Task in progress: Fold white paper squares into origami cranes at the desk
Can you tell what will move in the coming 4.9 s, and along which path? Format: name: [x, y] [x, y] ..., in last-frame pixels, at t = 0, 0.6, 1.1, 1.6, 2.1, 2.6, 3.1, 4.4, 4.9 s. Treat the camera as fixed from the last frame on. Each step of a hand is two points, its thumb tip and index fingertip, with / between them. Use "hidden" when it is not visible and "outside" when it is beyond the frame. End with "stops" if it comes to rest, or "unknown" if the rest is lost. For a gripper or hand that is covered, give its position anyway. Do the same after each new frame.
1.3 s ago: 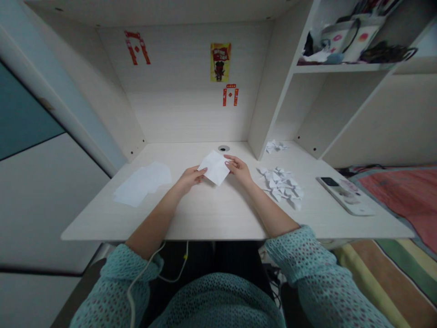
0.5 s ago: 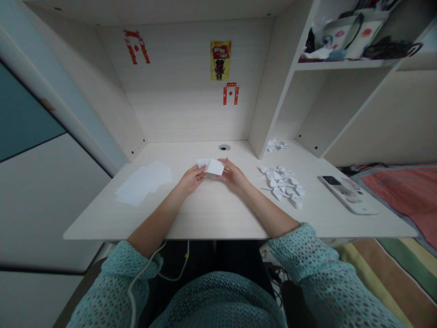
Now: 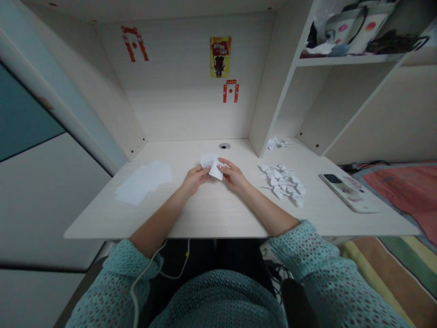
left hand: [210, 169]/[210, 166] [215, 176]/[216, 175] [216, 177]/[218, 174] [213, 169]/[214, 164] [210, 167]/[210, 164] [209, 167]/[209, 165] [209, 167]/[210, 165] [208, 164]/[209, 164] [215, 170]/[214, 171]
right hand: [219, 167]/[219, 160] [218, 169]/[220, 158] [219, 167]/[221, 157] [215, 170]/[215, 160] [214, 176]/[218, 155] [211, 175]/[211, 164] [212, 173]/[210, 166] [214, 171]/[214, 172] [216, 169]/[216, 172]

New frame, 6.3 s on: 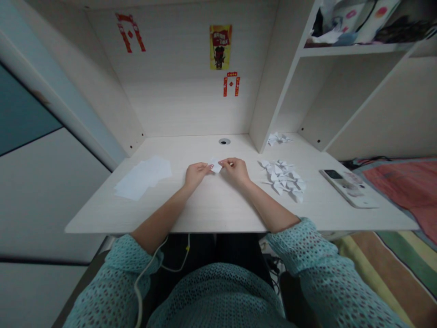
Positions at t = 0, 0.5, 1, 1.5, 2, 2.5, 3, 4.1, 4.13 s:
white origami paper square: [216, 168] [216, 168] [218, 166] [219, 169] [214, 164] [213, 161] [212, 160] [208, 170] [208, 171]
right hand: [220, 162]/[219, 164] [221, 162]/[220, 165] [215, 167]/[216, 161] [219, 162]/[217, 166] [218, 162]/[219, 167] [214, 167]/[217, 168] [219, 163]/[217, 168] [211, 176]/[209, 168] [212, 177]/[209, 168]

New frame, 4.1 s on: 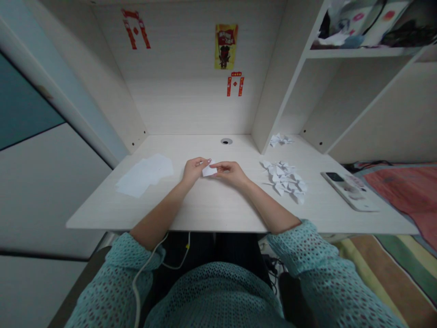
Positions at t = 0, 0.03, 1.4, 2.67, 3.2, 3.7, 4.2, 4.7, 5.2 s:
white origami paper square: [210, 169] [210, 170] [218, 161] [217, 156] [224, 153] [218, 157] stops
left hand: [212, 160]/[210, 165] [212, 160]/[210, 165] [215, 162]/[216, 164] [212, 159]/[214, 160] [205, 155]/[208, 154] [216, 162]/[216, 162] [217, 163]/[218, 162] [219, 164]/[218, 166] [219, 163]/[220, 169]
right hand: [213, 176]/[211, 167] [213, 176]/[211, 167] [220, 163]/[219, 165] [220, 162]/[219, 160] [225, 157]/[224, 157] [221, 161]/[221, 159] [222, 161]/[223, 158] [222, 161]/[225, 159] [224, 159]/[233, 161]

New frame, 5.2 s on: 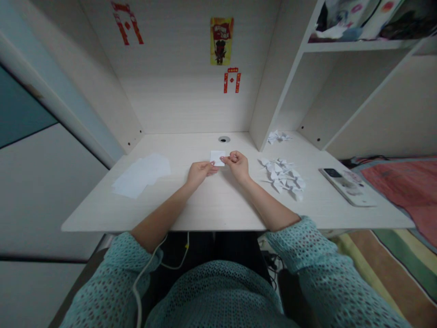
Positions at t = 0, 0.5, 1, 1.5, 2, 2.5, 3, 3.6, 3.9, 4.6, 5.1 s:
left hand: [217, 162]/[218, 167] [218, 164]/[216, 167] [217, 164]/[216, 167] [216, 164]/[216, 168] [215, 163]/[216, 167] [217, 165]/[217, 164] [215, 165]/[210, 149] [217, 168]/[216, 156] stops
right hand: [222, 158]/[231, 159] [221, 158]/[230, 158] [220, 160]/[229, 160] [217, 164]/[223, 157] [219, 161]/[221, 156] [222, 158]/[216, 155] [221, 157]/[222, 155] [221, 159]/[217, 155] [221, 159]/[217, 155] [217, 166]/[214, 155] [217, 163]/[214, 155]

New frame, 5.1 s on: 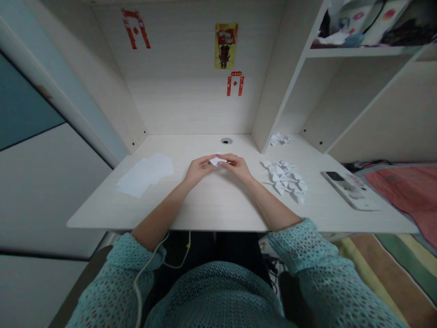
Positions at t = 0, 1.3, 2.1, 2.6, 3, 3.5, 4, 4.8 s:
left hand: [218, 168]/[217, 156] [214, 161]/[213, 159] [212, 159]/[211, 157] [211, 158]/[210, 158] [212, 158]/[211, 158] [212, 160]/[211, 159] [213, 161]/[209, 159] [213, 162]/[203, 165]
right hand: [220, 164]/[217, 156] [221, 161]/[220, 159] [221, 164]/[221, 160] [221, 163]/[220, 160] [221, 163]/[221, 159] [222, 163]/[225, 161] stops

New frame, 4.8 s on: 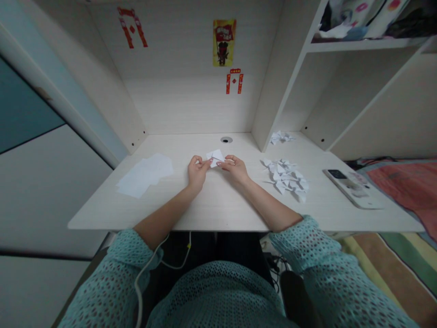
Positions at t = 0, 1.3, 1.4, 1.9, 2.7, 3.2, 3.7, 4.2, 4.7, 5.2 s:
left hand: [213, 161]/[203, 164] [214, 160]/[213, 165] [213, 160]/[212, 165] [212, 161]/[207, 152] [211, 160]/[212, 158] [210, 158]/[211, 157] [210, 156]/[209, 156] [210, 157]/[209, 156] [211, 158]/[209, 157] [212, 160]/[203, 157]
right hand: [218, 164]/[225, 160] [217, 164]/[218, 168] [216, 164]/[217, 167] [219, 162]/[219, 159] [218, 163]/[218, 160] [218, 162]/[219, 160] [220, 161]/[219, 159] [219, 161]/[220, 158] [221, 162]/[224, 160] [220, 162]/[226, 158]

